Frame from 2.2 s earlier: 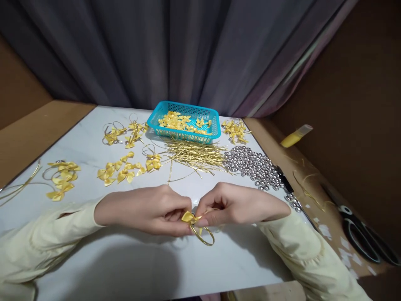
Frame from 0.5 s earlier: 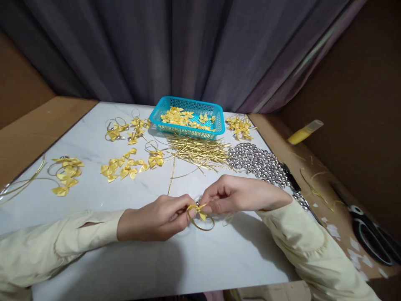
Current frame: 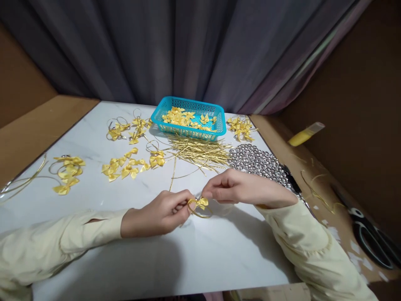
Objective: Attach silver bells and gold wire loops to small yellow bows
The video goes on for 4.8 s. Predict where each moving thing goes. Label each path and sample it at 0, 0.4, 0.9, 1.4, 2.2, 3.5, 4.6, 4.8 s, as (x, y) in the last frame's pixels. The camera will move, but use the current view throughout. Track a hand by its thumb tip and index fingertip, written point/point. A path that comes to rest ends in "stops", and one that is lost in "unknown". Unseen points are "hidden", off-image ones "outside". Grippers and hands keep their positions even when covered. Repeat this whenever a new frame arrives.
yellow bow with gold loop and silver bell: (199, 205) (199, 204) (198, 204) (197, 203) (196, 201) (194, 195) (196, 192) (196, 192)
needle with thin gold thread: (222, 212) (219, 193) (251, 179) (266, 149) (265, 149) (218, 205) (208, 190) (208, 190)
left hand: (193, 208)/(191, 214) (194, 206)/(188, 215) (193, 204)/(186, 213) (192, 203)/(185, 213) (192, 201)/(186, 210) (192, 193)/(186, 205) (195, 190)/(187, 206) (195, 190)/(188, 206)
right hand: (205, 197)/(206, 207) (231, 191)/(224, 180) (278, 154)/(270, 146) (291, 130)/(289, 120) (308, 120)/(314, 112) (223, 209)/(222, 212) (201, 201)/(198, 210) (202, 201)/(197, 210)

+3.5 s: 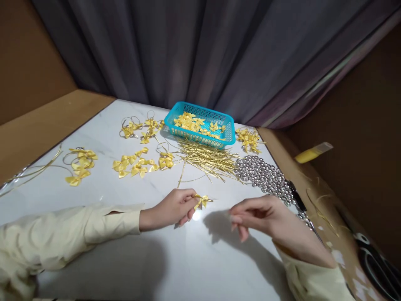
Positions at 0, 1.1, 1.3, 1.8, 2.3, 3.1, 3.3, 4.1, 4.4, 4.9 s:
needle with thin gold thread: (228, 214) (216, 198) (216, 198) (217, 199) (225, 202) hidden hidden hidden hidden hidden
right hand: (233, 219)/(231, 222) (209, 208)/(204, 217) (209, 208)/(204, 217) (218, 209)/(211, 214) (231, 210)/(230, 217) unknown

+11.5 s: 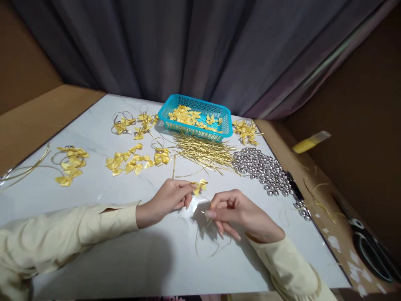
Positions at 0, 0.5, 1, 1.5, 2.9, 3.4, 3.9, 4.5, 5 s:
yellow bow with gold loop and silver bell: (200, 186) (200, 189) (201, 190) (202, 191) (204, 198) (204, 199) (204, 199) stops
needle with thin gold thread: (204, 234) (232, 202) (266, 222) (259, 228) hidden hidden hidden (213, 207) (218, 207)
left hand: (198, 186)/(189, 204) (199, 187)/(190, 206) (200, 188)/(190, 205) (199, 189)/(191, 208) (198, 197)/(193, 212) (197, 198)/(190, 213) (197, 198)/(194, 210) (198, 203)/(194, 214) (198, 203)/(198, 212)
right hand: (208, 215)/(214, 220) (247, 213)/(247, 217) (335, 208)/(304, 204) (248, 194)/(245, 190) unknown

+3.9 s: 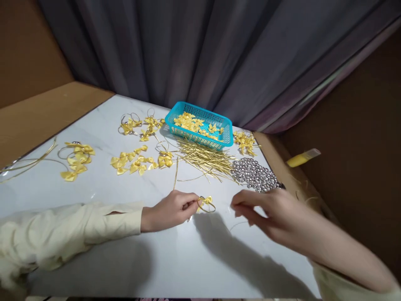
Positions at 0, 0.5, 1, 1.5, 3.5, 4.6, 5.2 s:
needle with thin gold thread: hidden (213, 211) (219, 211) (234, 203) hidden (213, 216) (214, 220)

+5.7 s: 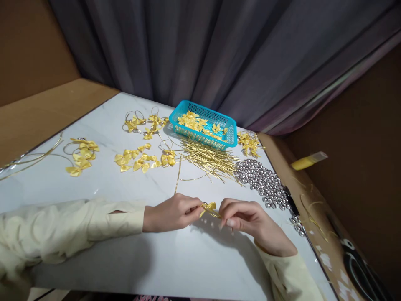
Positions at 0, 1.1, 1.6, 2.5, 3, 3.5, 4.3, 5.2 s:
yellow bow with gold loop and silver bell: (209, 208) (208, 208) (208, 208) (208, 205) (206, 202) stops
needle with thin gold thread: (223, 220) hidden hidden (218, 220) (218, 206) (218, 205) (219, 203) (220, 202)
left hand: (201, 208)/(197, 219) (199, 207)/(194, 220) (200, 207)/(193, 219) (201, 204)/(198, 215) (197, 201)/(190, 213) stops

